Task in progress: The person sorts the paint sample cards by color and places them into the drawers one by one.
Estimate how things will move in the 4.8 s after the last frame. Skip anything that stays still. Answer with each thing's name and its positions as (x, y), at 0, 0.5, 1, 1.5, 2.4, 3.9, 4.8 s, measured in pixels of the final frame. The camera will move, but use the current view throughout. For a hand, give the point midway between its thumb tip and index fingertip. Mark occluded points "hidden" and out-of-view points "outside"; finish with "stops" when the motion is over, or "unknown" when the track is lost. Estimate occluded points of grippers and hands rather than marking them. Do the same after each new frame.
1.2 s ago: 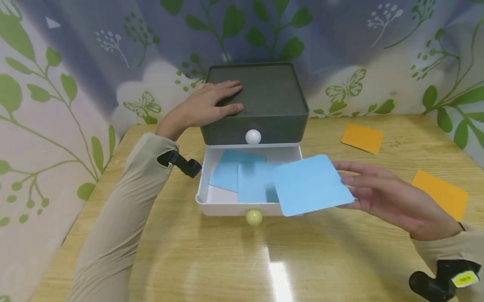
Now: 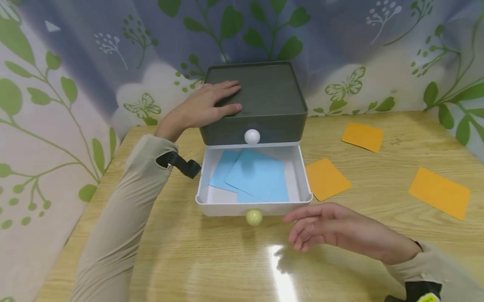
light blue card: (255, 174) (255, 174) (255, 163) (253, 155) hidden hidden hidden
white drawer with green knob: (254, 184) (254, 184) (255, 173) (252, 165) (252, 155) stops
green drawer with dark knob: hidden hidden hidden hidden (253, 173) (253, 183) (254, 197)
right hand: (296, 219) (268, 211) (263, 188) (256, 176) (258, 184) (251, 195) (253, 226)

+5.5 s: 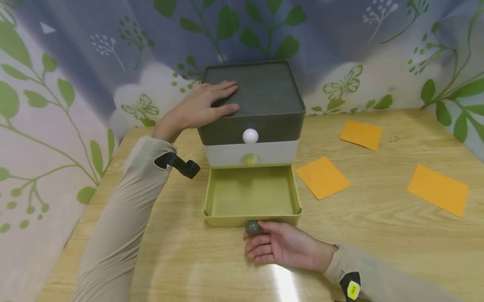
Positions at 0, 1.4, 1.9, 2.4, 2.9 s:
right hand: (250, 226) (319, 175) (326, 176) (332, 174) (341, 174)

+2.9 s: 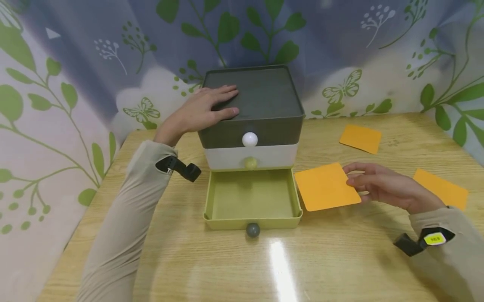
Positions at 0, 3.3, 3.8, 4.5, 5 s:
orange card: (327, 186) (248, 198) stops
orange card: (442, 190) (420, 202) (373, 193) (250, 190) (250, 190)
right hand: (340, 177) (414, 190) (378, 182) (297, 185) (338, 168)

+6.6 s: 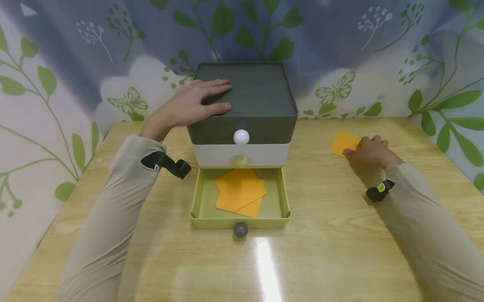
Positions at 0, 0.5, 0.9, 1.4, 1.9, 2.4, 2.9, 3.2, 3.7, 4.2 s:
orange card: (240, 199) (240, 199) (240, 199) (240, 199) (240, 199) (240, 199) (240, 199) (240, 199) (227, 193) hidden
orange card: (241, 190) (241, 190) (241, 190) (241, 190) (241, 190) (241, 190) (241, 190) (241, 190) (225, 184) hidden
orange card: (349, 145) (344, 165) (333, 176) (307, 186) (268, 193) (258, 193) (258, 193) (258, 193) (258, 187) hidden
right hand: (347, 150) (346, 163) (339, 167) (315, 182) (295, 184) (300, 186) (289, 229) (263, 237) (255, 221) unknown

